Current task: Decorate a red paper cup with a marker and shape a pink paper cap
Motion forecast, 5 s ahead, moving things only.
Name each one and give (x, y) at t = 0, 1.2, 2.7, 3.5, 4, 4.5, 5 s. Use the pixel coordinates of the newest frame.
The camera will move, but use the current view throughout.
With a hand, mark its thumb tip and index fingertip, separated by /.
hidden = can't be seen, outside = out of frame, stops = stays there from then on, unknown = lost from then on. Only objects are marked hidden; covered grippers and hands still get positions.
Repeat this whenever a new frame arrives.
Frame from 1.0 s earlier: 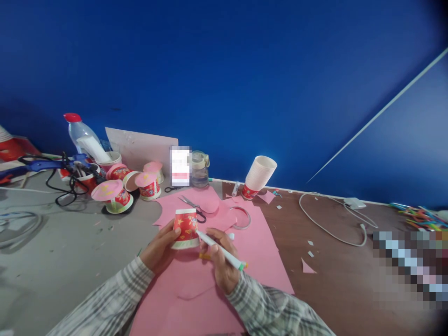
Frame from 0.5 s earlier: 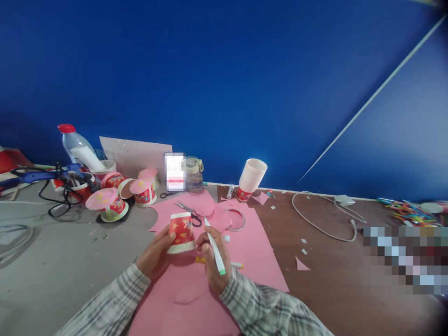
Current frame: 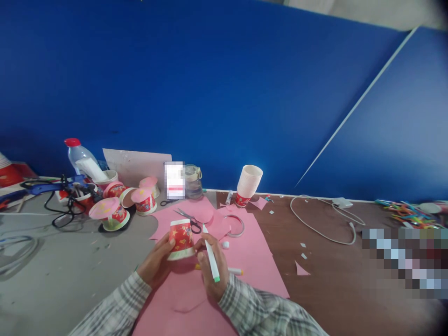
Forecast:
right hand: (201, 254)/(201, 236) (203, 258)/(197, 253) (203, 257)/(197, 256) (203, 255)/(198, 256) (204, 254)/(198, 255) stops

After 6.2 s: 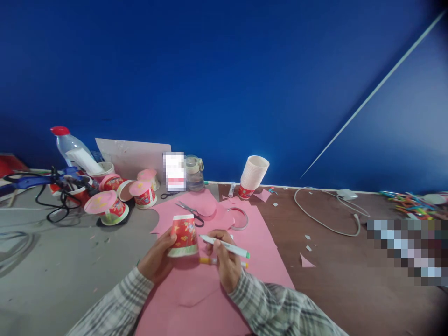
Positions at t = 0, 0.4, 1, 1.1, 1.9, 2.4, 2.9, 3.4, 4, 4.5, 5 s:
red patterned paper cup: (183, 236) (182, 235) (182, 239) (179, 239) (182, 240) (185, 239) (175, 248) stops
white marker with green end: (225, 246) (228, 242) (213, 244) (215, 239) (225, 241) (230, 235) (233, 240) (236, 256) (226, 258) (224, 260) (222, 292)
left hand: (177, 236)/(185, 224) (175, 235)/(181, 224) (176, 240)/(180, 220) (173, 240)/(178, 221) (178, 240)/(184, 223) (188, 247)/(186, 222) (157, 233)/(157, 212) (176, 263)/(182, 249) (189, 268)/(195, 249) (191, 275)/(198, 255) (201, 313)/(207, 313)
right hand: (217, 240)/(209, 237) (218, 234)/(209, 226) (212, 236)/(206, 229) (212, 236)/(207, 226) (214, 238)/(212, 223) (218, 228)/(215, 218) (224, 235)/(219, 220) (235, 251)/(225, 254) (222, 254)/(216, 257) (216, 258)/(211, 260) (213, 289)/(205, 301)

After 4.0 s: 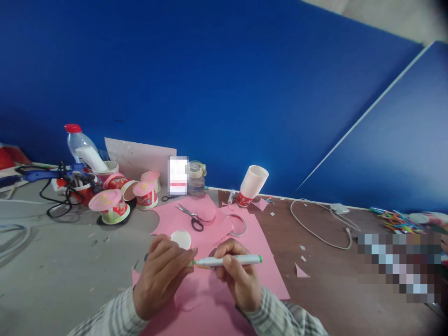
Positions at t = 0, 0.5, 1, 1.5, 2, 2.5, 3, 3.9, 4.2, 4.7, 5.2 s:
white marker with green end: (228, 260) (226, 262) (225, 283) (224, 281) (230, 239) (224, 238) (235, 244) (231, 256) (236, 284) (226, 264) (229, 233)
pale yellow-green marker cap: hidden hidden hidden hidden (177, 289) (188, 276) (197, 266) (203, 267) (202, 273) (199, 283) (212, 246)
left hand: (191, 269)/(199, 250) (193, 276)/(203, 255) (203, 313)/(207, 314) (201, 316)/(211, 304) (176, 262)/(178, 237) (176, 293)/(180, 297) (199, 270)/(202, 271) (196, 276)/(205, 259) (195, 314)/(207, 290) unknown
right hand: (224, 256)/(218, 259) (219, 259)/(213, 262) (217, 288)/(208, 300) (212, 280)/(204, 296) (228, 230)/(221, 239) (222, 231)/(216, 239) (228, 234)/(225, 246) (219, 249)/(213, 261) (218, 285)/(208, 296) (211, 267)/(203, 282) (219, 233)/(221, 236)

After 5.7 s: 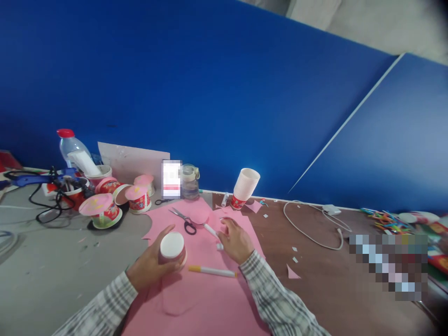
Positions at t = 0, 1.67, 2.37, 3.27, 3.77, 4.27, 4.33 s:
white marker with yellow end: (214, 272) (212, 274) (216, 274) (200, 273) (201, 267) stops
bright yellow marker cap: (195, 269) (200, 248) (208, 249) stops
left hand: (179, 265)/(175, 223) (182, 265)/(182, 233) (157, 234)/(174, 233) unknown
right hand: (219, 233)/(218, 223) (201, 255)/(201, 254) (208, 259)/(202, 241) (195, 266)/(189, 256) (194, 260)/(189, 258) stops

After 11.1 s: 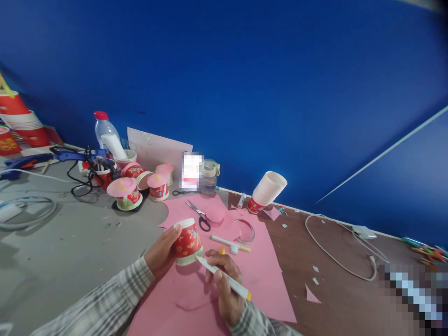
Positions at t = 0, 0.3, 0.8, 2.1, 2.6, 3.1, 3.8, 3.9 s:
right hand: (220, 271)/(209, 264) (215, 272)/(206, 265) (211, 268)/(204, 265) (212, 267)/(205, 266) (213, 267)/(205, 266) (216, 265)/(208, 263) stops

